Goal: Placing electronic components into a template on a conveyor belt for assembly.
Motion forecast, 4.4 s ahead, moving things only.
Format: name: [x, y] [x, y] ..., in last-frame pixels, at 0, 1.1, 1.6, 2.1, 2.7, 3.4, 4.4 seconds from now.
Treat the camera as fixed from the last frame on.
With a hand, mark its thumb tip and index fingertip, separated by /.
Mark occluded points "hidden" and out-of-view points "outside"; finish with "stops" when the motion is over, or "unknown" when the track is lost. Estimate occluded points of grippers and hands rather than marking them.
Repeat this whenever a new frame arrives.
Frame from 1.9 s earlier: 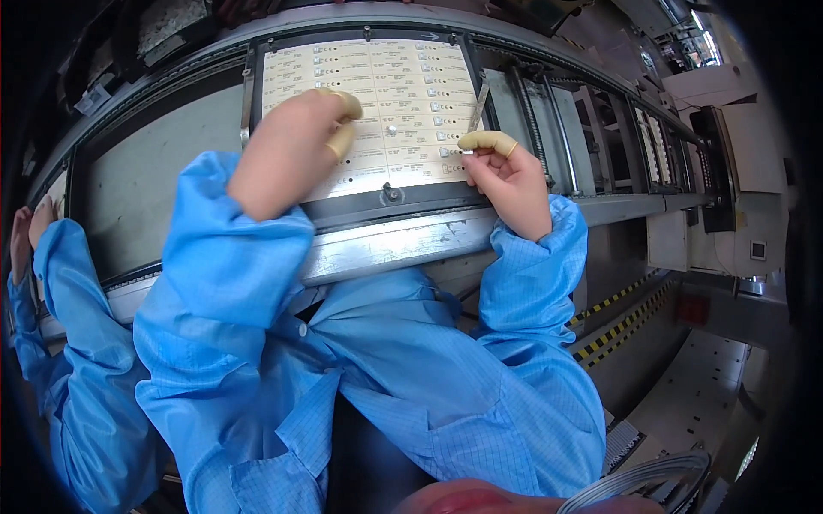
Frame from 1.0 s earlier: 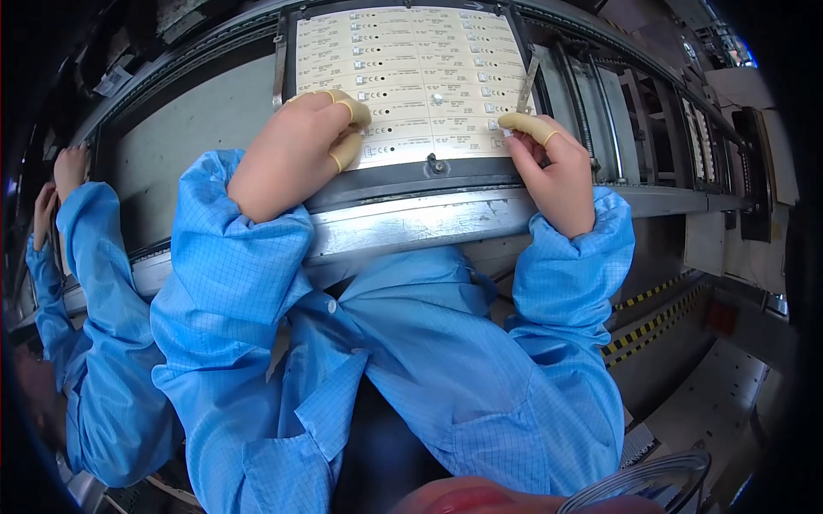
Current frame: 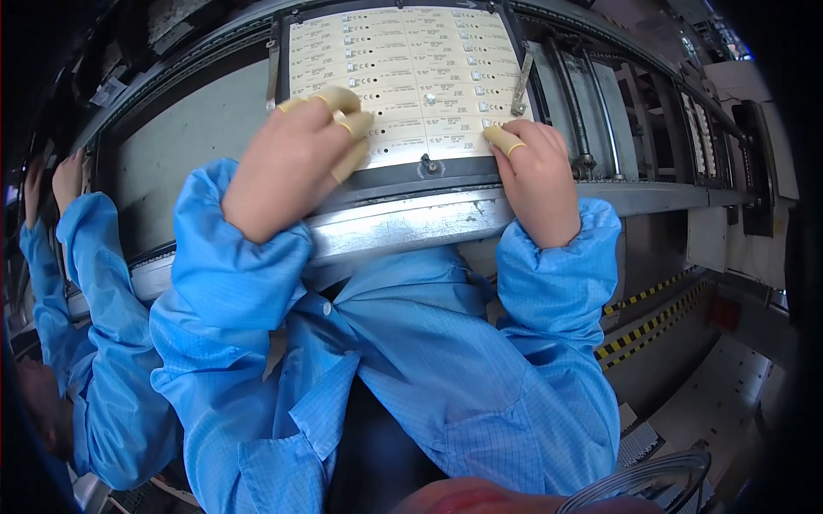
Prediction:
long red-brown bar: hidden hidden hidden hidden hidden outside [511, 45]
small white connector: [431, 98] [446, 98] [421, 137] [401, 151] [410, 156] hidden hidden
left hand: [347, 141]/[352, 124] [254, 68]/[256, 59] [260, 66]/[259, 59] [255, 71]/[259, 62] [263, 80]/[264, 71] [266, 70]/[269, 65] [465, 29]/[460, 26]
right hand: [500, 149]/[495, 134] [464, 101]/[463, 95] [432, 138]/[426, 130] [409, 157]/[402, 143] outside outside [517, 109]/[521, 64]

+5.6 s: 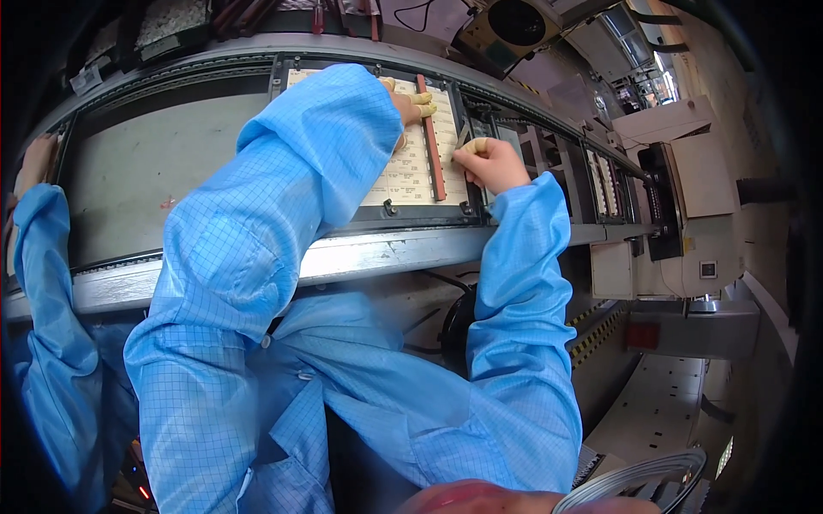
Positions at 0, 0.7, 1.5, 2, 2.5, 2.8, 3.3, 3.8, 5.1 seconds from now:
long red-brown bar: hidden hidden outside [305, 3] [469, 71] [531, 122] [444, 166] [360, 122] [356, 131]
metal clamp arm: [462, 139] [448, 127] stops
left hand: [394, 136]/[431, 109] [343, 57]/[362, 32] [221, 26]/[217, 26] outside [408, 58]/[401, 76] [460, 156]/[452, 169] [296, 83]/[297, 75] [299, 79]/[290, 77] [356, 95]/[345, 92]
right hand: [454, 155]/[458, 158] [491, 177]/[500, 161] [470, 179]/[480, 170] [447, 149]/[451, 142] [450, 98]/[471, 88] [481, 127]/[485, 128] [428, 186]/[439, 157] [355, 145]/[367, 109] [350, 141]/[372, 104]

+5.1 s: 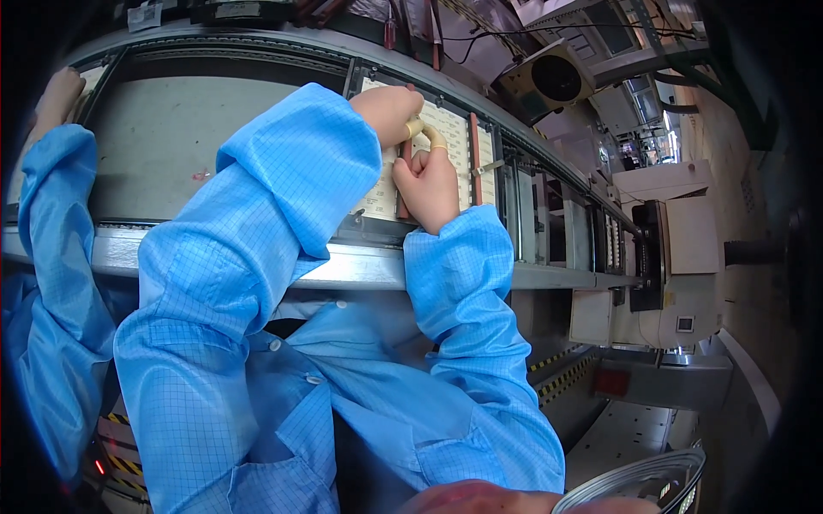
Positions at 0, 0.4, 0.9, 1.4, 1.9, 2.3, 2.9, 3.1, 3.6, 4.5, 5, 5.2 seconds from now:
black carrier with cream circuit panel: [431, 148] [431, 148] [431, 148] [428, 166] [441, 155] [456, 161] [473, 178] stops
black carrier with cream circuit panel: [87, 87] [87, 87] [87, 87] [87, 87] [87, 87] [87, 87] hidden hidden hidden [56, 148] [115, 140] [117, 127]
small white connector: hidden hidden hidden hidden hidden hidden hidden hidden hidden [71, 134] [71, 134] [140, 124]
left hand: [414, 120]/[402, 113] [398, 111]/[393, 103] [283, 88]/[281, 86] [249, 99]/[252, 94] unknown
right hand: [399, 163]/[424, 131] [397, 163]/[424, 134] [377, 178]/[405, 132] [341, 200]/[357, 157] [354, 192]/[398, 174] [360, 141]/[373, 142] [184, 103]/[190, 101] [192, 102]/[197, 98] [202, 108]/[203, 94] [198, 117]/[199, 104] [164, 118]/[167, 103] [158, 124]/[164, 112]

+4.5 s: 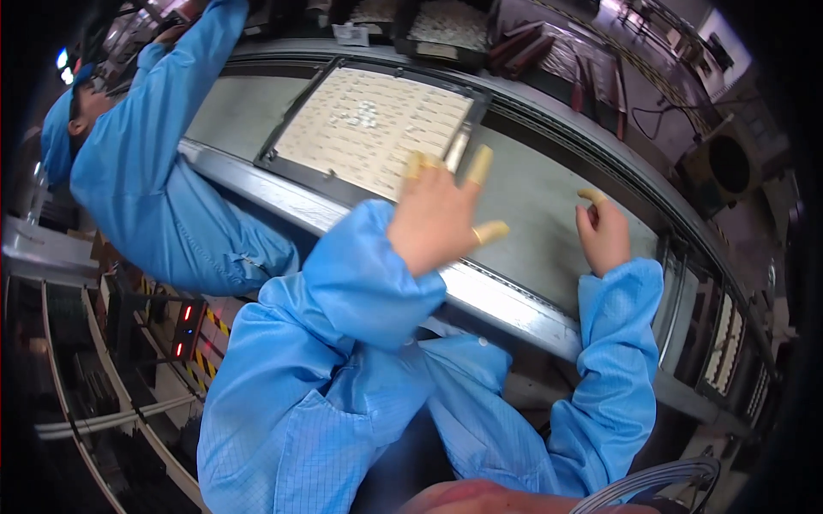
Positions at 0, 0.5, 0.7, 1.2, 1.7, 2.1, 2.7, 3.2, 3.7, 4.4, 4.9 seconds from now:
black carrier with cream circuit panel: [373, 131] [488, 182] [493, 166] stops
small white connector: [410, 130] [410, 130] [545, 189] [551, 183] [543, 171] [537, 161] [526, 146] [529, 150] [530, 149] [531, 141] [530, 142]
small white connector: hidden hidden hidden hidden hidden hidden [431, 115] [438, 127] [448, 120] hidden hidden
left hand: [488, 218]/[465, 149] [359, 333]/[447, 314] [426, 172]/[455, 142] [458, 161]/[476, 151] [468, 131]/[480, 119] [461, 104]/[470, 99] [429, 117]/[440, 113] [434, 129]/[445, 125] [433, 127]/[444, 123] [452, 137]/[470, 131] [467, 151]/[475, 142]
right hand: [579, 209]/[581, 195] [569, 198]/[574, 182] [549, 197]/[555, 185] [557, 199]/[560, 192] [556, 187]/[554, 180] [551, 179]/[546, 169] [548, 182]/[548, 171] [547, 181]/[547, 170] [546, 178]/[546, 168] [552, 174]/[553, 167] [552, 176]/[553, 169]

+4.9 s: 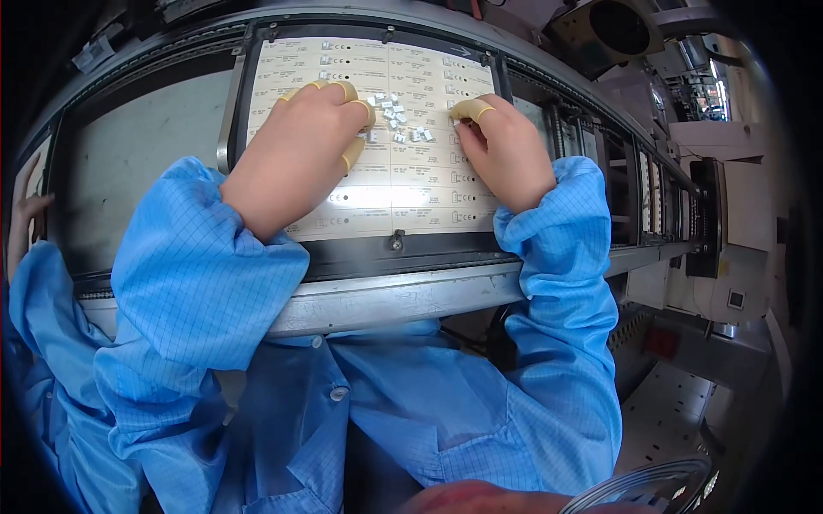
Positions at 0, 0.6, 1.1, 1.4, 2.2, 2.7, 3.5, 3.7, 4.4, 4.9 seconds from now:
small white connector: [361, 134] [341, 131] [332, 140] [334, 145] hidden hidden hidden hidden hidden hidden
small white connector: [427, 135] [427, 135] [435, 130] [434, 134] [469, 136] hidden hidden hidden hidden hidden
small white connector: hidden hidden hidden hidden [435, 137] [435, 137] [452, 129] [451, 130] [493, 147] [486, 153]
left hand: [355, 140]/[360, 122] [332, 142]/[342, 123] [320, 145]/[331, 128] [318, 152]/[329, 134] [379, 133]/[389, 122] [330, 133]/[334, 120] [325, 166]/[333, 153] [311, 172]/[327, 158] [396, 139]/[405, 125] [419, 128]/[435, 110]
right hand: [464, 126]/[460, 114] [467, 126]/[461, 116] [441, 142]/[443, 125] [444, 141]/[442, 125] [477, 141]/[472, 129] [467, 142]/[461, 127] [460, 135]/[456, 124] [461, 133]/[457, 121] [491, 160]/[488, 147] [485, 160]/[483, 146]

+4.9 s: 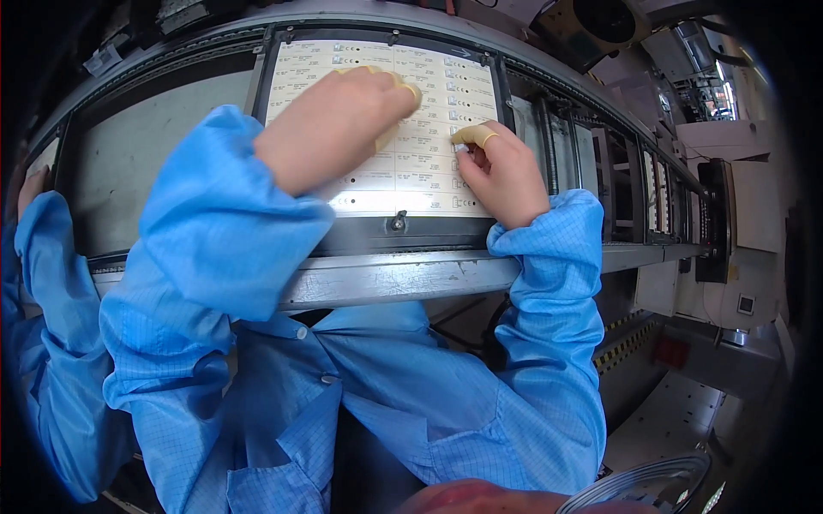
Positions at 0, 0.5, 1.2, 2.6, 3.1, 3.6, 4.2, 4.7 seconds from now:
small white connector: [460, 148] [455, 146] [471, 151] [488, 153] [486, 153] [482, 157] [483, 148] [469, 163]
small white connector: hidden [334, 157] [341, 164] [341, 155] [343, 161] [336, 177] [334, 175] [343, 182]
left hand: [388, 125]/[404, 109] [324, 150]/[331, 139] [332, 172]/[344, 155] [335, 167]/[350, 157] [335, 175]/[350, 157] [323, 186]/[340, 168] [319, 186]/[333, 168] [329, 189]/[340, 175]
right hand: [462, 155]/[460, 142] [462, 155]/[456, 141] [471, 155]/[471, 140] [487, 162]/[485, 148] [500, 155]/[489, 147] [483, 162]/[476, 140] [485, 153]/[477, 136] [474, 165]/[472, 151]

